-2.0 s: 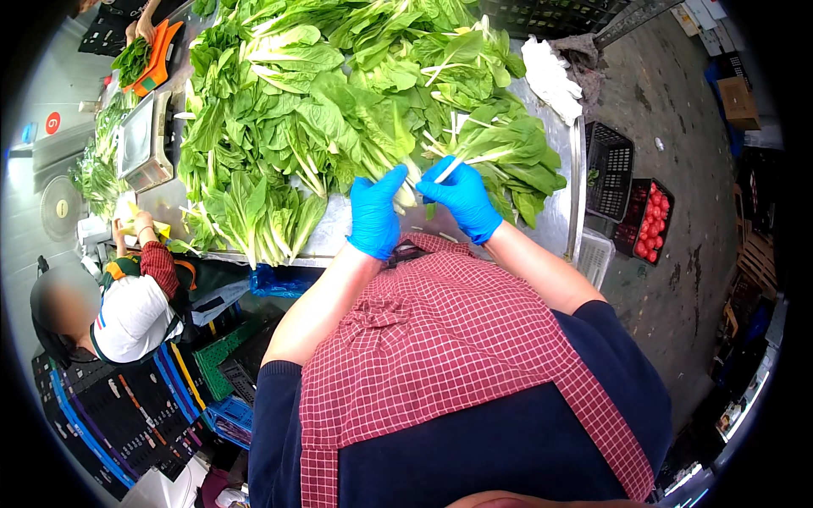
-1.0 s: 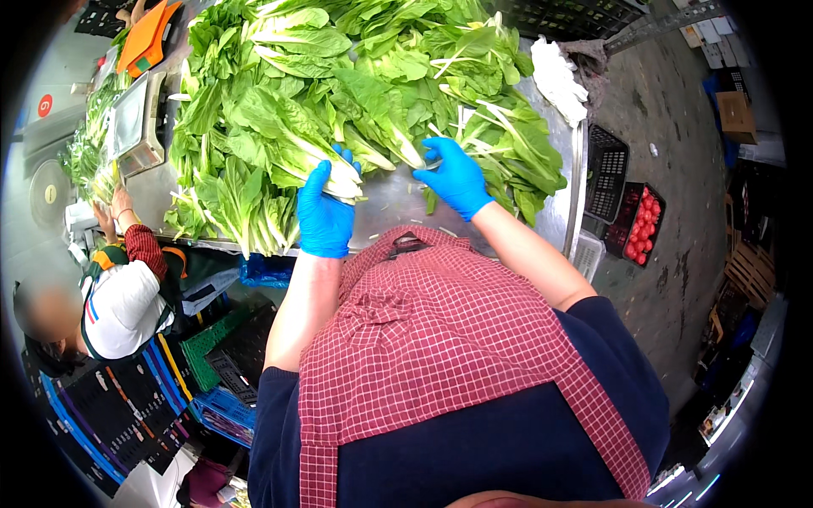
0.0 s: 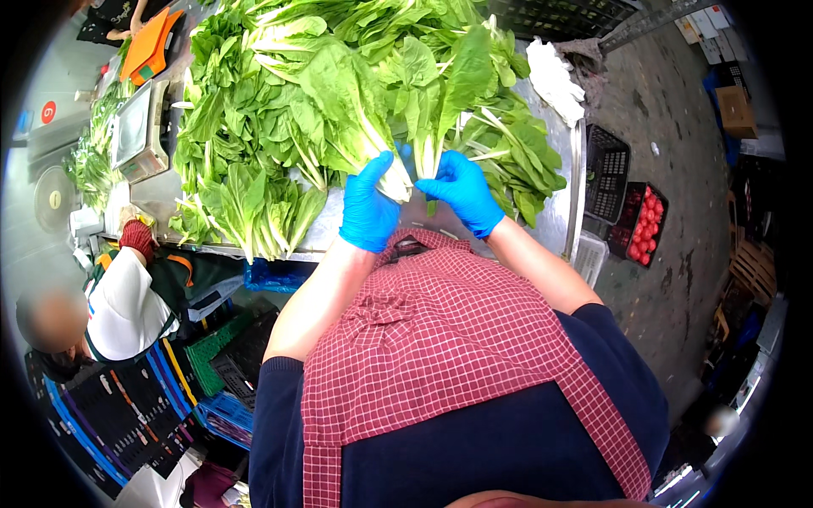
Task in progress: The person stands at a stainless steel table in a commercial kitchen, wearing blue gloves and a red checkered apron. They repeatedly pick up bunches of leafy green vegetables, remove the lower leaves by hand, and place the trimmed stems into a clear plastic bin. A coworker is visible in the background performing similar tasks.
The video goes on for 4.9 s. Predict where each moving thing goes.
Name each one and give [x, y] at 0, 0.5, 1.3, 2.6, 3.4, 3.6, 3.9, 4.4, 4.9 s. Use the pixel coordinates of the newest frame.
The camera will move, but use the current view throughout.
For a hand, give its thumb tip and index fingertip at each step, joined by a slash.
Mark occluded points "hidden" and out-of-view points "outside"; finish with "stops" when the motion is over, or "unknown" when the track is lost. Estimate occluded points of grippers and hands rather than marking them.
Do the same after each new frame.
bunch of leafy greens: [353, 121] [365, 126] [393, 118] [244, 190] [241, 196] [250, 206] stops
head of leafy greens: [441, 102] [446, 96] [423, 106] hidden hidden hidden hidden hidden hidden
bunch of leafy greens: hidden hidden hidden [352, 144] [404, 110] [409, 117] [386, 144] [376, 177] [332, 165]
left hand: [385, 157]/[384, 138] [391, 164]/[393, 150] [410, 174]/[404, 155] [267, 222]/[246, 212] [266, 215]/[217, 217] [262, 208]/[214, 203] [408, 182]/[396, 160] [426, 200]/[432, 184] [383, 188]/[377, 176]
right hand: [420, 183]/[430, 175] [419, 186]/[425, 177] [416, 200]/[425, 177] [502, 149]/[506, 135] [424, 174]/[437, 168] [438, 179]/[453, 170] [427, 189]/[438, 178] [442, 184]/[434, 179] [463, 161]/[448, 156]

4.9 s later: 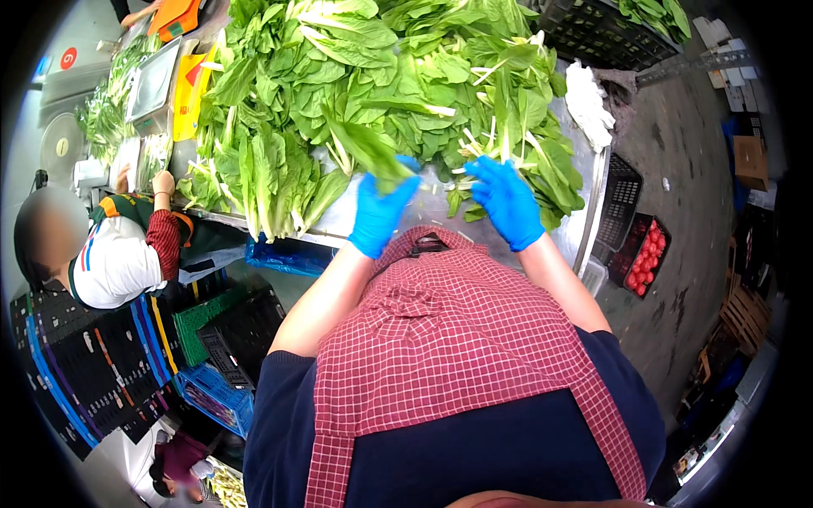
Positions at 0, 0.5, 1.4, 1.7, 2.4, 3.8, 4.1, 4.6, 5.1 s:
bunch of leafy greens: [368, 150] [306, 160] [396, 122] [392, 129] [345, 133] [350, 125] [356, 96] [282, 59] [255, 102]
large clump of loose greens: hidden hidden hidden hidden [437, 77] [433, 82] [433, 80] [424, 82] [393, 43]
left hand: [414, 182]/[409, 169] [357, 169]/[346, 163] [443, 166]/[438, 154] [436, 162]/[437, 153] [388, 149]/[391, 145] [390, 148]/[387, 140] [400, 131]/[401, 119] [310, 65]/[326, 54] [306, 102]/[301, 90]
right hand: [494, 167]/[479, 161] [384, 187]/[379, 181] [455, 181]/[456, 170] [468, 179]/[460, 175] [503, 159]/[487, 153] [437, 135]/[411, 99] [453, 107]/[429, 76] [438, 35]/[434, 14] [465, 64]/[466, 47]

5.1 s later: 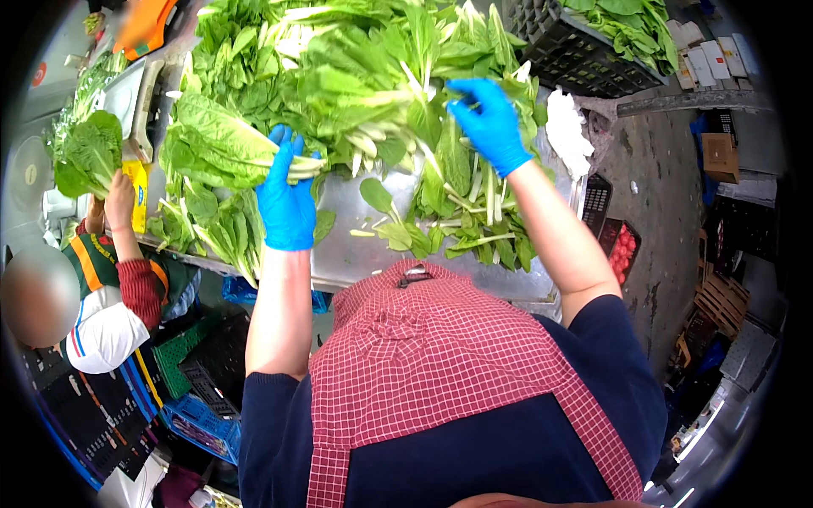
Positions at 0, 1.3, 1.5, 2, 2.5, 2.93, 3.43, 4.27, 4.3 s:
bunch of leafy greens: [231, 146] [371, 196] [381, 206] [252, 166] [317, 188] [330, 184] [344, 167] [287, 184] [284, 185]
left hand: [288, 147]/[280, 128] [402, 244]/[392, 221] [407, 248]/[400, 228] [301, 180]/[302, 170] [357, 225]/[360, 207] [361, 218]/[367, 199] [382, 202]/[389, 191] [324, 210]/[319, 192] [322, 210]/[317, 193]
right hand: [456, 103]/[458, 84] [432, 252]/[422, 249] [422, 270]/[415, 260] [420, 259]/[412, 245] [383, 236]/[383, 238] [385, 235]/[386, 233] [425, 224]/[420, 218] [398, 132]/[404, 117] [396, 134]/[403, 119]

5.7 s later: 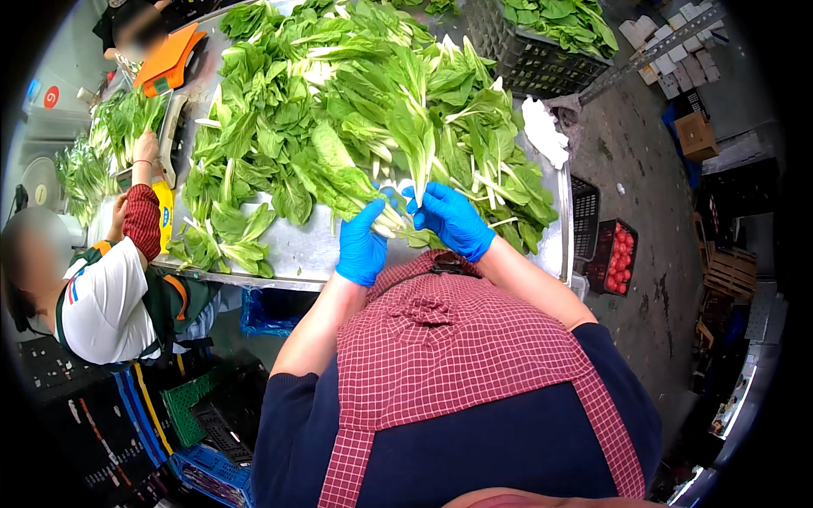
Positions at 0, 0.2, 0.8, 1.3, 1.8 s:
bunch of leafy greens: [340, 182] [344, 178] [355, 175] [361, 171] [362, 175]
head of leafy greens: [413, 140] [396, 153] [384, 167] [375, 166] [370, 166]
left hand: [376, 202]/[377, 187] [380, 202]/[385, 187] [387, 202]/[389, 189] [388, 199]/[390, 192] [391, 207]/[390, 191]
right hand: [425, 195]/[409, 190] [417, 205]/[406, 201] [408, 215]/[412, 209] [408, 213]/[408, 208] [405, 222]/[410, 211]

